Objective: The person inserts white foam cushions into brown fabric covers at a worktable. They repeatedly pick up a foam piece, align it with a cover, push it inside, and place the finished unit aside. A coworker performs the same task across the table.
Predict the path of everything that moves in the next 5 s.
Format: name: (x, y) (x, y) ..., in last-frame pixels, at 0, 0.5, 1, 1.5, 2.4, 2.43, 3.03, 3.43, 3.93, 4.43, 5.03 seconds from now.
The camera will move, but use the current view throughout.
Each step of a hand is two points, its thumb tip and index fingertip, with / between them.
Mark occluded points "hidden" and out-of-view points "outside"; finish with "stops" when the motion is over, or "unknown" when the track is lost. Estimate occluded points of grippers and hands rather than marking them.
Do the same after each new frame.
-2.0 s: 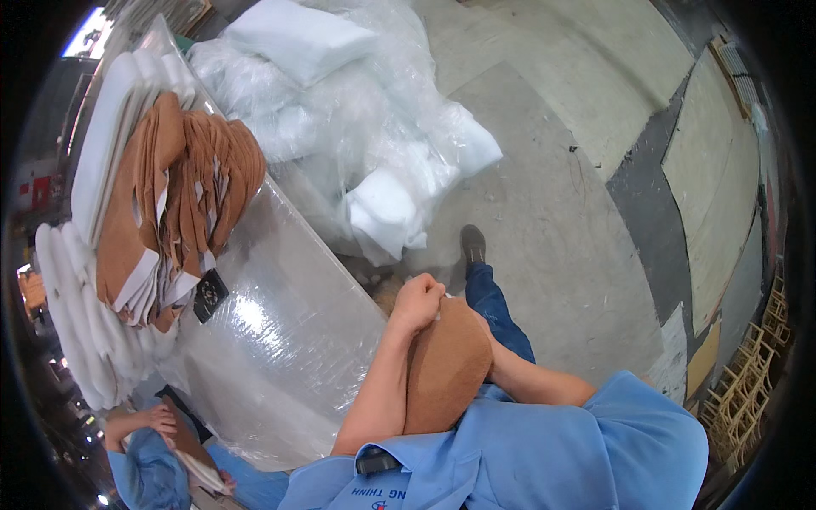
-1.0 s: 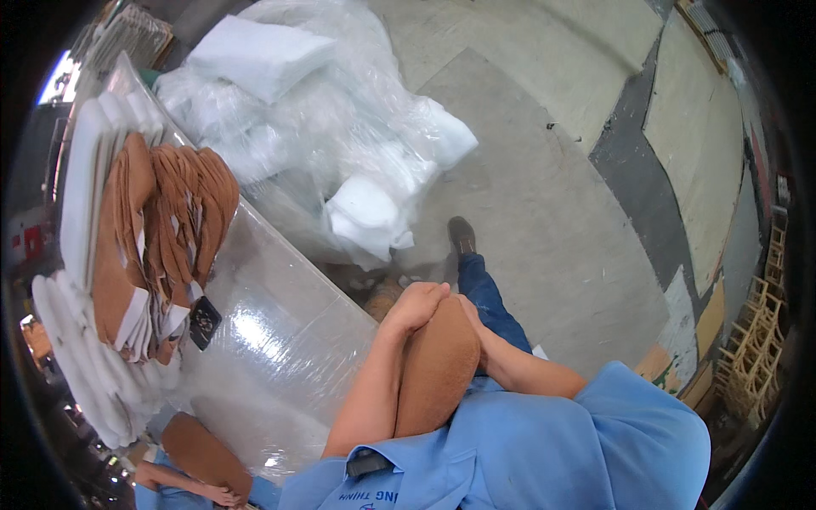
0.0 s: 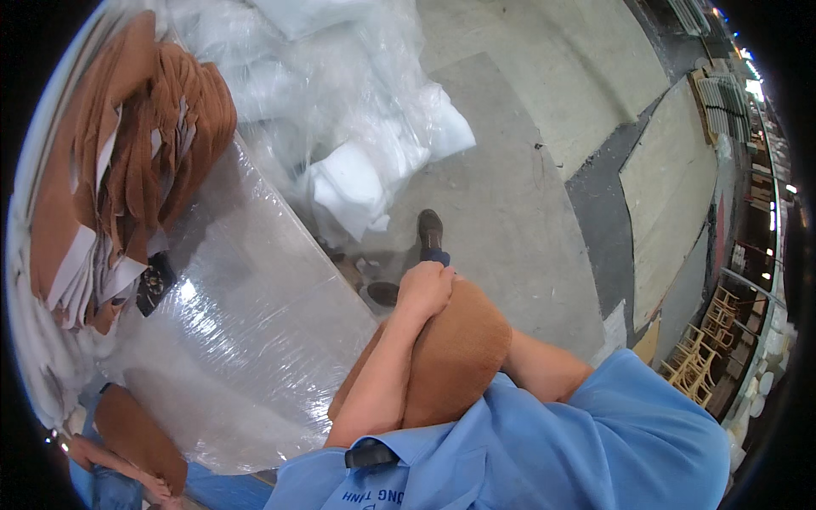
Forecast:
foam cushion in brown fabric cover: (440, 360) (440, 358) (396, 361) (412, 381) (387, 388) (385, 387) (386, 385) (390, 385) (383, 381) (390, 385) (269, 396)
left hand: (450, 268)/(441, 282) (432, 274)/(424, 291) (410, 272)/(415, 288) (393, 285)/(394, 292) (334, 382)/(332, 379) (331, 381)/(330, 377) (314, 362)/(317, 367) (317, 394)/(317, 400) (310, 439)/(297, 431) (337, 440)/(326, 428) (317, 446)/(278, 452)
right hand: (439, 281)/(430, 287) (420, 271)/(415, 289) (479, 260)/(456, 272) (461, 255)/(453, 300) (362, 349)/(377, 336) (358, 348)/(372, 340) (341, 324)/(352, 327) (354, 321)/(365, 319) (400, 299)/(398, 250) (405, 329)/(417, 311) (390, 389)/(319, 341)

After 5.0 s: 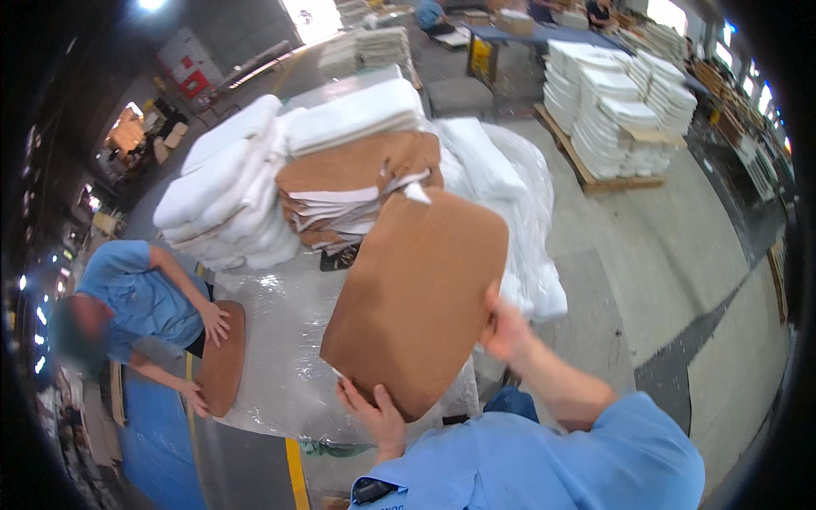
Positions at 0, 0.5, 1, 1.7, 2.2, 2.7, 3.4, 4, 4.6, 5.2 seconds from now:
foam cushion in brown fabric cover: (416, 301) (394, 365) (429, 394) (434, 393) (439, 391) (432, 390) (454, 374) (459, 377) (445, 390) (448, 400)
left hand: (382, 389)/(347, 380) (309, 395)/(341, 382) (406, 408)/(401, 409) (382, 397)/(382, 403) (387, 397)/(385, 405) (388, 455)/(383, 452) (365, 412)/(375, 421) (368, 420)/(381, 429) (385, 448)/(378, 450) (408, 447)/(382, 462)
right hand: (489, 284)/(463, 280) (469, 367)/(445, 336) (459, 414)/(430, 416) (400, 372)/(404, 368) (400, 371)/(403, 367) (454, 343)/(467, 309) (458, 342)/(493, 329) (458, 342)/(474, 341) (455, 339)/(473, 309) (462, 343)/(483, 319)

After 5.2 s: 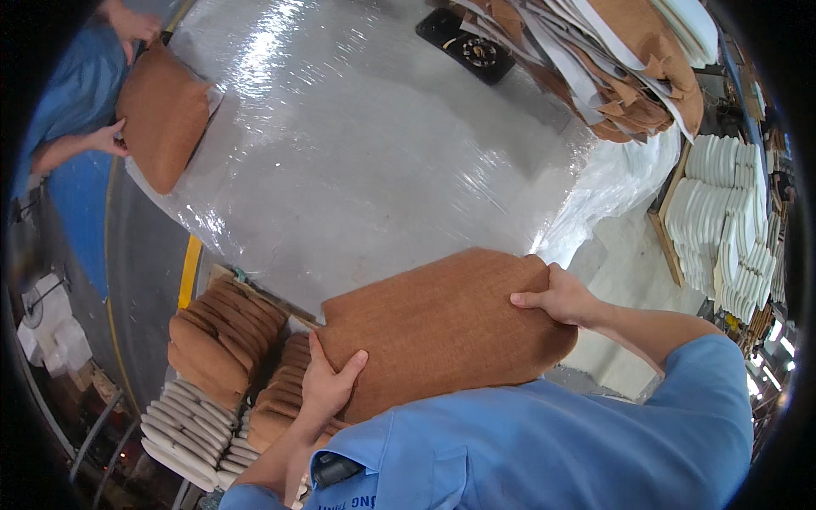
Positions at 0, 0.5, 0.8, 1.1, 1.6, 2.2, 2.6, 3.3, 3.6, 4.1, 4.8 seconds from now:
foam cushion in brown fabric cover: (440, 329) (444, 328) (432, 317) (408, 294) (475, 304) (373, 256) (370, 239) (341, 257) (353, 268) (338, 270) (307, 322)
left hand: (362, 355)/(314, 332) (348, 321)/(328, 322) (317, 309)/(328, 305) (321, 374)/(296, 328) (387, 479)/(354, 437) (162, 151)/(202, 123) (227, 131)/(268, 108) (205, 164)/(235, 140) (218, 180)/(232, 153) (198, 197)/(224, 185) (197, 246)/(203, 225)
right hand: (515, 301)/(542, 277) (511, 270)/(515, 272) (513, 255)/(510, 262) (560, 221)/(520, 213) (601, 225)/(554, 197) (496, 305)/(484, 326) (438, 197)/(439, 221) (210, 191)/(218, 167) (200, 178)/(221, 162) (195, 172)/(212, 175) (216, 207)/(219, 210)

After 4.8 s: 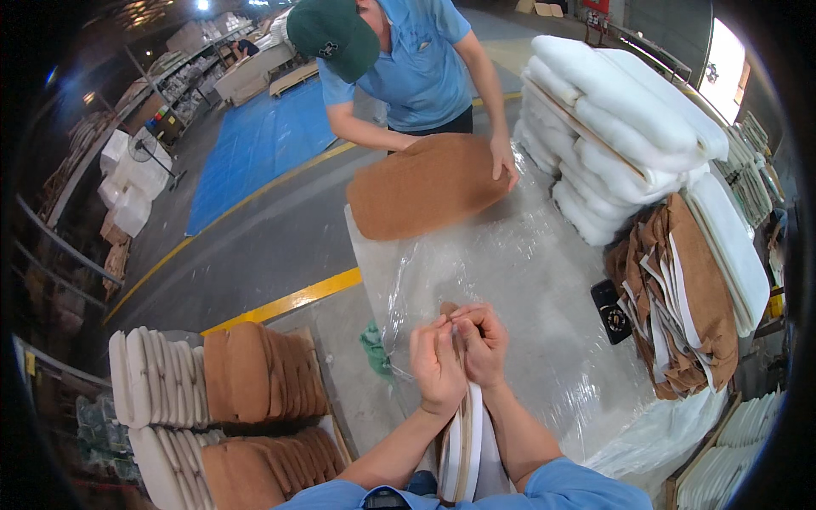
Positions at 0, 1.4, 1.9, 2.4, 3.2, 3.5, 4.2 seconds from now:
foam cushion in brown fabric cover: (464, 421) (470, 401) (473, 392) (466, 388) (473, 398) (474, 389) (467, 406)
left hand: (444, 332)/(449, 324) (429, 243)/(474, 241) (426, 261)/(440, 248) (444, 251)/(449, 237) (448, 325)/(448, 317) (452, 323)/(451, 321) (540, 300)/(543, 287)
right hand: (459, 321)/(457, 323) (466, 334)/(460, 330) (475, 223)/(441, 227) (486, 259)/(456, 230) (459, 313)/(450, 305) (457, 319)/(453, 316) (467, 338)/(461, 333)

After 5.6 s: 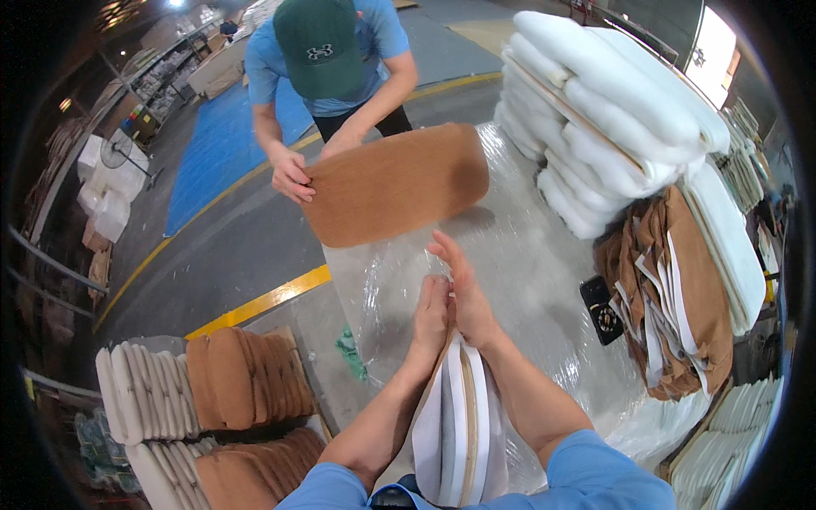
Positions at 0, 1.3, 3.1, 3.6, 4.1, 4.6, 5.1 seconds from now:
foam cushion in brown fabric cover: (459, 414) (479, 424) (461, 422) (446, 432) (435, 438) (467, 442) (491, 459)
left hand: (437, 278)/(448, 282) (482, 303)/(475, 283) (371, 349)/(371, 341) (339, 297)/(342, 295) (422, 300)/(442, 306) (384, 353)/(394, 347) (386, 502)/(384, 473)
right hand: (469, 268)/(435, 235) (515, 400)/(516, 400) (480, 432)/(508, 410) (448, 433)/(479, 412) (477, 494)/(497, 477) (553, 505)/(542, 481) (653, 404)/(626, 386)

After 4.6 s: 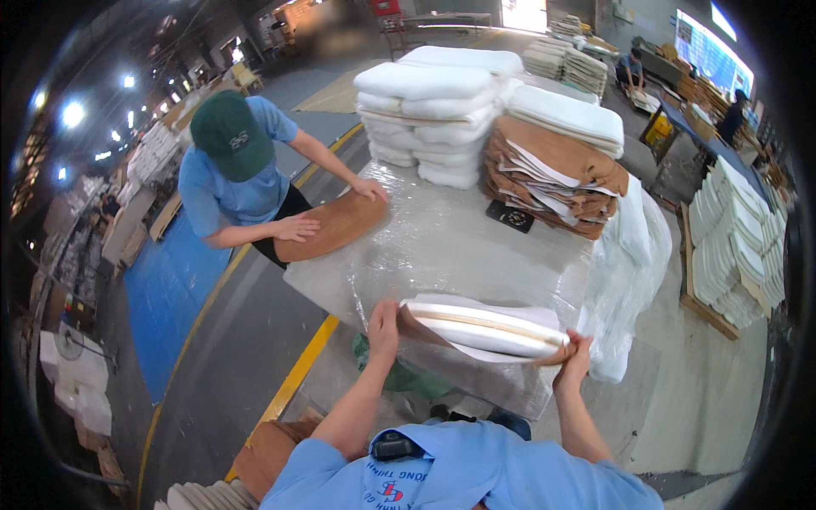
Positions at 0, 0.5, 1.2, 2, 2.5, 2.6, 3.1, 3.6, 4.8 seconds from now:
foam cushion in brown fabric cover: (482, 331) (500, 318) (534, 315) (538, 312) (546, 309) (552, 309) (556, 306) (547, 297) (563, 264)
left hand: (388, 305)/(392, 305) (470, 420)/(448, 394) (535, 281)/(531, 266) (549, 231)/(549, 229) (552, 230)/(550, 231) (550, 232)/(548, 235) (546, 238)/(545, 243) (539, 231)/(540, 230) (566, 258)/(556, 227)
right hand: (585, 336)/(562, 332) (567, 218)/(541, 225) (560, 245)/(554, 243) (561, 236)/(556, 244) (555, 237)/(555, 252) (553, 240)/(555, 253) (550, 258)/(556, 264) (557, 218)/(544, 221) (595, 175)/(571, 185)

